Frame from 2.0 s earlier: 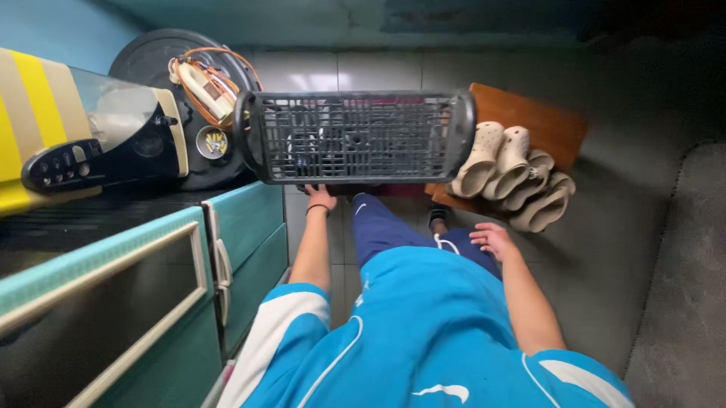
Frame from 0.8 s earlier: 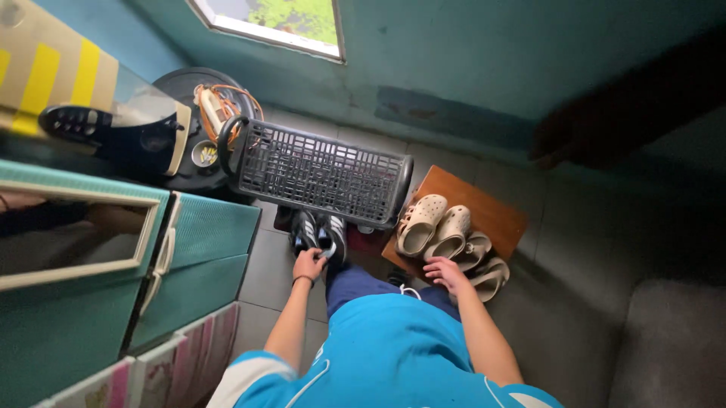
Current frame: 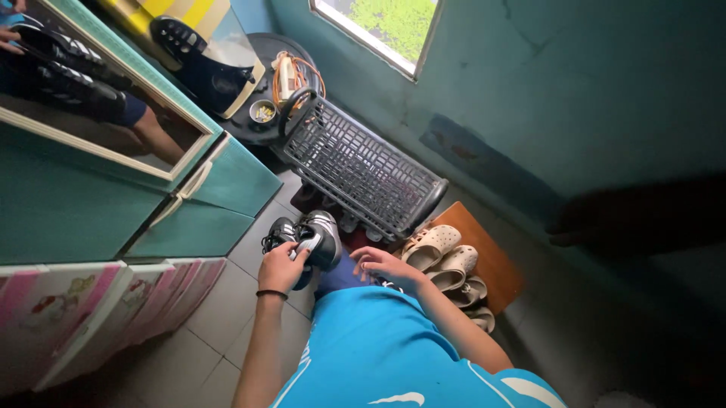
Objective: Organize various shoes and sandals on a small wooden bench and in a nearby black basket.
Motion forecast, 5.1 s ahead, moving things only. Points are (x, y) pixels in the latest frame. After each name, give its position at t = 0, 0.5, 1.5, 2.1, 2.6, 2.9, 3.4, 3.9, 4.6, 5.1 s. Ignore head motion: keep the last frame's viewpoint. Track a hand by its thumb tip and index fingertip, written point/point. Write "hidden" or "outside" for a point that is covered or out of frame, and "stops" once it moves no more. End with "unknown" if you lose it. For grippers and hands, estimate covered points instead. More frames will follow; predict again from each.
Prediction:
black sneaker with white stripes: (282, 238) (313, 143) (336, 90) (322, 70) (320, 73) (326, 77) (334, 97) stops
black sneaker with white stripes: (321, 237) (335, 143) (335, 101) (327, 96) (329, 60) (349, 68) (365, 107) (370, 117) (366, 112) (368, 122)
left hand: (308, 252)/(298, 246) (332, 169)/(329, 165) (321, 110)/(333, 104) (309, 99)/(322, 93) (301, 111)/(304, 108) (304, 123)/(313, 117) (312, 141)/(323, 132) (303, 140)/(313, 122) (299, 134)/(307, 129) (299, 134)/(309, 130)
right hand: (363, 265)/(351, 257) (357, 185)/(358, 163) (345, 135)/(351, 139) (341, 123)/(344, 129) (337, 91)/(345, 94) (336, 122)/(347, 121) (339, 162)/(348, 157) (343, 170)/(349, 166) (352, 157)/(350, 162) (348, 167)/(354, 176)

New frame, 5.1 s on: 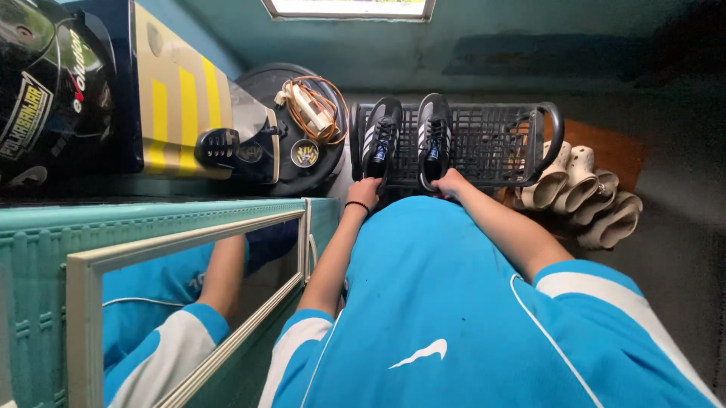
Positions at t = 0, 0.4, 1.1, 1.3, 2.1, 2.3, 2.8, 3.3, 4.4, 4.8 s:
black sneaker with white stripes: (433, 138) (415, 138) (414, 142) (417, 140) (429, 146) stops
cream clog: (547, 177) (547, 177) (547, 177) (547, 177) (547, 177) (547, 177) (535, 190) (536, 186) (613, 180) (617, 161)
left hand: (377, 193)/(382, 182) (376, 192)/(379, 185) (420, 204)/(417, 175) (425, 205)/(431, 179) (447, 217)/(450, 202) (473, 251)/(474, 238) (488, 297)/(486, 286) (477, 270)/(479, 258) (450, 182)/(458, 175) (460, 177)/(467, 172)
right hand: (431, 185)/(439, 187) (415, 185)/(428, 170) (429, 198)/(436, 190) (447, 212)/(445, 207) (531, 225)/(526, 221) (537, 211)/(535, 207) (527, 201)/(537, 189) (524, 203)/(529, 196) (612, 198)/(641, 182) (627, 187)/(664, 166)

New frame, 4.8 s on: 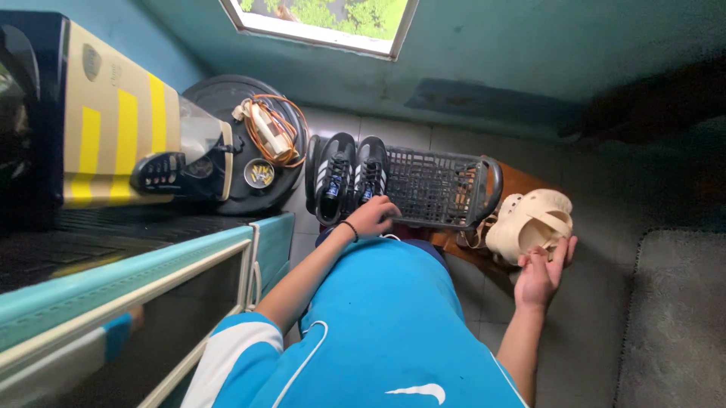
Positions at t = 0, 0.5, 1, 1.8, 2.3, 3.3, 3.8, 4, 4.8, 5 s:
cream clog: (531, 227) (413, 183) (391, 188) (404, 184) (413, 182) (391, 187) (391, 187) (392, 185) (397, 169) (398, 169)
cream clog: (509, 209) (509, 209) (509, 209) (509, 209) (509, 209) (508, 235) (527, 251) (544, 243) (443, 182) (433, 185)
left hand: (388, 219)/(396, 215) (396, 218)/(403, 206) (380, 215)/(386, 190) (396, 220)/(394, 197) (409, 215)/(406, 197) (425, 317)/(426, 304) (411, 248)/(413, 236) (410, 230)/(411, 209) (402, 207)/(409, 198) (399, 207)/(406, 199)
right hand: (538, 252)/(573, 236) (428, 219)/(447, 186) (395, 212)/(401, 188) (432, 230)/(428, 217) (503, 285)/(498, 277) (504, 251)/(503, 241) (538, 262)/(534, 256) (562, 263)/(564, 253) (449, 204)/(453, 187) (433, 205)/(439, 186)

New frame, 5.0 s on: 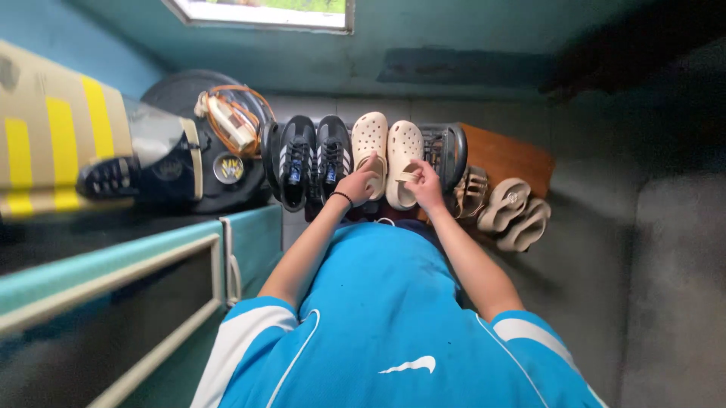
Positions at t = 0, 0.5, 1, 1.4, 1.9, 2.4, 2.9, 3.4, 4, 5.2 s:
beige platform flip-flop: (504, 204) (504, 204) (504, 204) (504, 204) (504, 204) (514, 217) (512, 225) (478, 221) (456, 235) (344, 246)
beige platform flip-flop: (525, 224) (525, 224) (525, 224) (525, 224) (525, 224) (543, 238) (531, 248) (492, 249) (477, 264) (448, 287)
left hand: (371, 190)/(378, 181) (377, 195)/(385, 189) (410, 195)/(426, 179) (421, 190)/(426, 178) (434, 188)/(436, 175) (408, 266)/(409, 253) (423, 243)/(427, 224) (427, 237)/(448, 221) (427, 271)/(431, 265) (353, 254)/(356, 249)
right hand: (406, 184)/(408, 163) (411, 177)/(420, 163) (444, 199)/(447, 197) (477, 280)/(474, 278) (519, 246)/(519, 238) (514, 228)/(517, 221) (500, 242)/(517, 235) (471, 244)/(479, 235) (444, 277)/(451, 259) (456, 293)/(473, 287)

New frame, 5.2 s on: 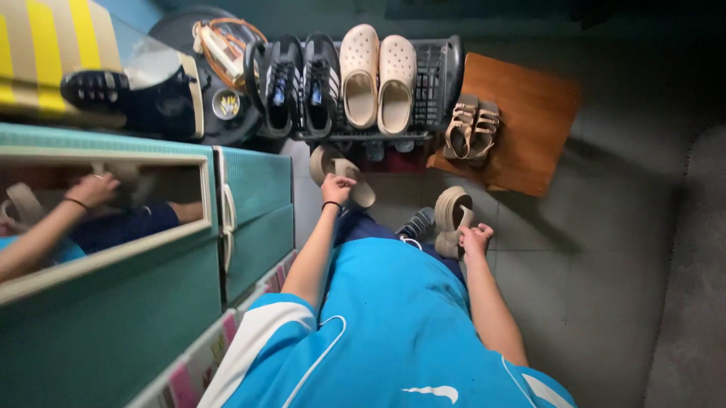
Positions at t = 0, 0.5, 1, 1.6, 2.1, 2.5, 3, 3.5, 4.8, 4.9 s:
beige platform flip-flop: (340, 176) (305, 149) hidden hidden hidden hidden hidden hidden hidden hidden
beige platform flip-flop: (453, 221) (406, 201) (398, 228) (392, 218) (382, 203) (357, 159) hidden hidden hidden hidden
left hand: (351, 185)/(353, 178) (312, 165)/(320, 162) (317, 150)/(319, 140) (314, 139)/(312, 121) (309, 124)/(305, 104) (297, 169)/(301, 152) (286, 178)/(291, 170) (288, 163)/(295, 157) (408, 131)/(423, 111) (409, 132)/(420, 113)
right hand: (461, 226)/(480, 221) (405, 217)/(402, 212) (383, 241)/(384, 230) (378, 233)/(383, 224) (374, 214)/(377, 202) (354, 159)/(359, 147) (348, 126)/(348, 122) (347, 143)/(348, 132) (456, 168)/(457, 158) (464, 163)/(466, 153)

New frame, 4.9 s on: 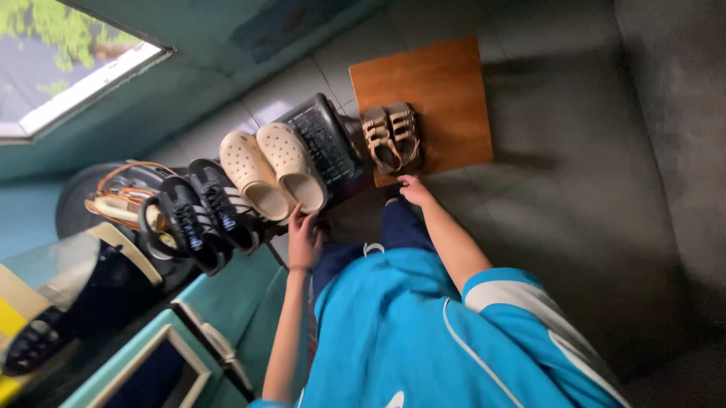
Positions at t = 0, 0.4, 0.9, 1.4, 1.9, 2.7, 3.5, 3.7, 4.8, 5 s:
cream clog: (254, 176) (254, 176) (254, 176) (254, 176) (254, 176) (254, 176) (254, 176) (254, 176) (254, 176) (248, 153)
cream clog: (292, 168) (292, 168) (292, 168) (292, 168) (292, 168) (292, 168) (292, 168) (292, 168) (287, 148) (291, 140)
brown strappy sandal: (380, 141) (379, 145) (383, 168) (355, 218) (338, 220) hidden hidden hidden hidden hidden
brown strappy sandal: (404, 135) (405, 134) (408, 155) (382, 219) (367, 234) (379, 248) (332, 210) hidden hidden hidden
left hand: (318, 233)/(316, 212) (336, 285)/(333, 273) (341, 267)/(337, 251) (348, 251)/(353, 236) (336, 231)/(336, 220) (308, 202)/(307, 196) (312, 208)/(311, 202) (311, 211)/(310, 206) (273, 231)/(269, 215) (250, 205)/(238, 181)
right hand: (400, 189)/(396, 177) (393, 163)/(385, 145) (394, 177)/(394, 172) (361, 234)/(365, 231) (373, 234)/(377, 221) (385, 259)/(384, 258) (340, 212)/(344, 210) (327, 188)/(333, 184) (296, 150)/(286, 140) (293, 149)/(280, 133)

